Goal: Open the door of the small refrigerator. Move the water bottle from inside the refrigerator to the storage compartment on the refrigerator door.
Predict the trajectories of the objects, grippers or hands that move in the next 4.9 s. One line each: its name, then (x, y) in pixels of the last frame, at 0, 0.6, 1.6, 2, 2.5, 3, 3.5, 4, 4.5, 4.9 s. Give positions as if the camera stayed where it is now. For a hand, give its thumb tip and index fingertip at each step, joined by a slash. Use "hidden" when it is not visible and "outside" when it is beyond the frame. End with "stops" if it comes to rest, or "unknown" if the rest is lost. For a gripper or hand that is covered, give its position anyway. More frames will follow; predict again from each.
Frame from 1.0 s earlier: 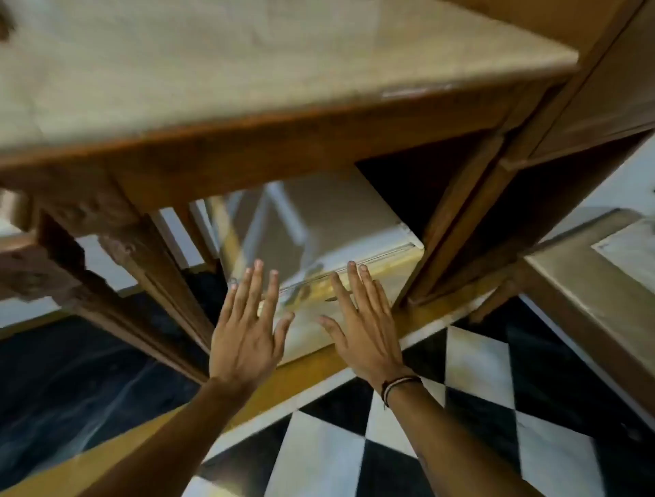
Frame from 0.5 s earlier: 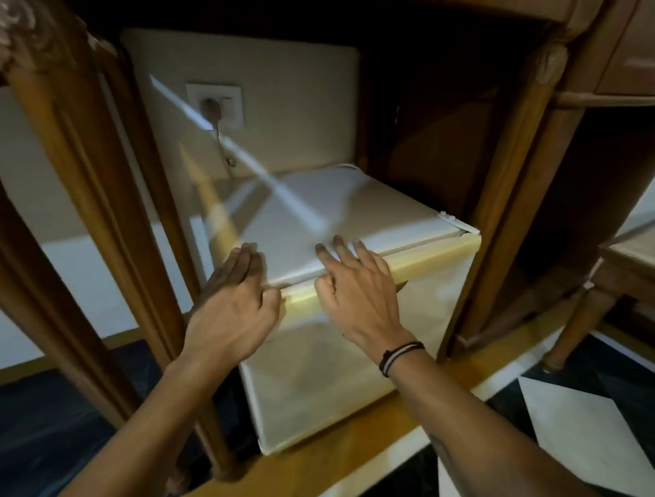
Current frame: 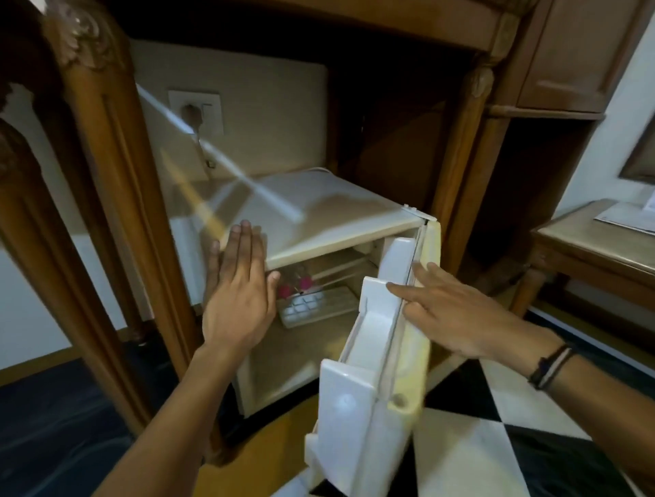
white mini refrigerator door: (384, 364) (525, 391) (509, 365) stops
pink-capped water bottle: hidden (433, 397) (424, 369) (412, 336) (407, 332) stops
pink-capped water bottle: (301, 276) (301, 276) (301, 276) (301, 276) (301, 276) (299, 275) (327, 285) (422, 339) (431, 351) (426, 362)
left hand: (274, 268)/(253, 228) (267, 264)/(248, 235) (268, 263)/(252, 243) (267, 264)/(254, 243) (263, 260)/(248, 235) (268, 261)/(247, 230) (273, 262)/(247, 226) (288, 273)/(262, 234) (283, 276)/(262, 236) (272, 276)/(254, 237)
right hand: (404, 298)/(387, 278) (521, 324)/(498, 289) (439, 376)/(430, 351) (420, 305)/(416, 296) (342, 303)/(345, 289) (298, 278)/(306, 285) (360, 284)/(360, 273) (426, 290)/(421, 285) (435, 313)/(426, 301) (425, 320)/(419, 305)

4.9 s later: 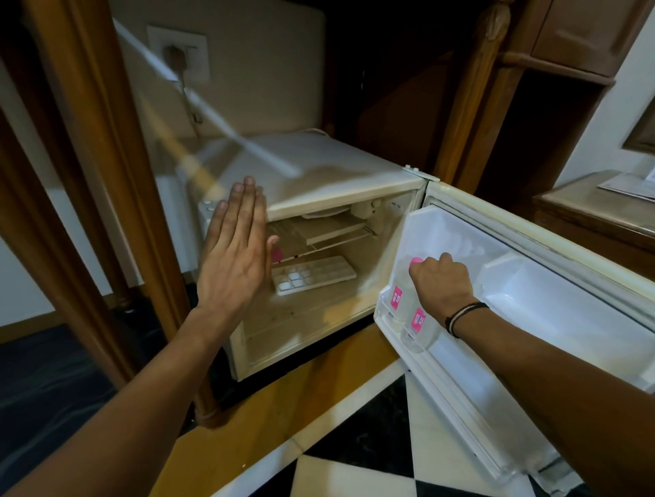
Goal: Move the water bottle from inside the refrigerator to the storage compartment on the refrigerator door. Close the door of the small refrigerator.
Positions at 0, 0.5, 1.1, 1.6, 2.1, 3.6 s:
pink-capped water bottle: (275, 246) (275, 246) (271, 241) (345, 265) (448, 320) (441, 337)
left hand: (265, 228)/(244, 184) (245, 222)/(216, 179) (227, 228)/(227, 197) (233, 215)/(232, 200) (254, 215)/(249, 194) (261, 211)/(253, 194)
right hand: (423, 281)/(418, 266) (288, 266)/(296, 252) (289, 250)/(282, 239) (371, 248)/(366, 232) (450, 276)/(435, 273) (492, 260)/(484, 223)

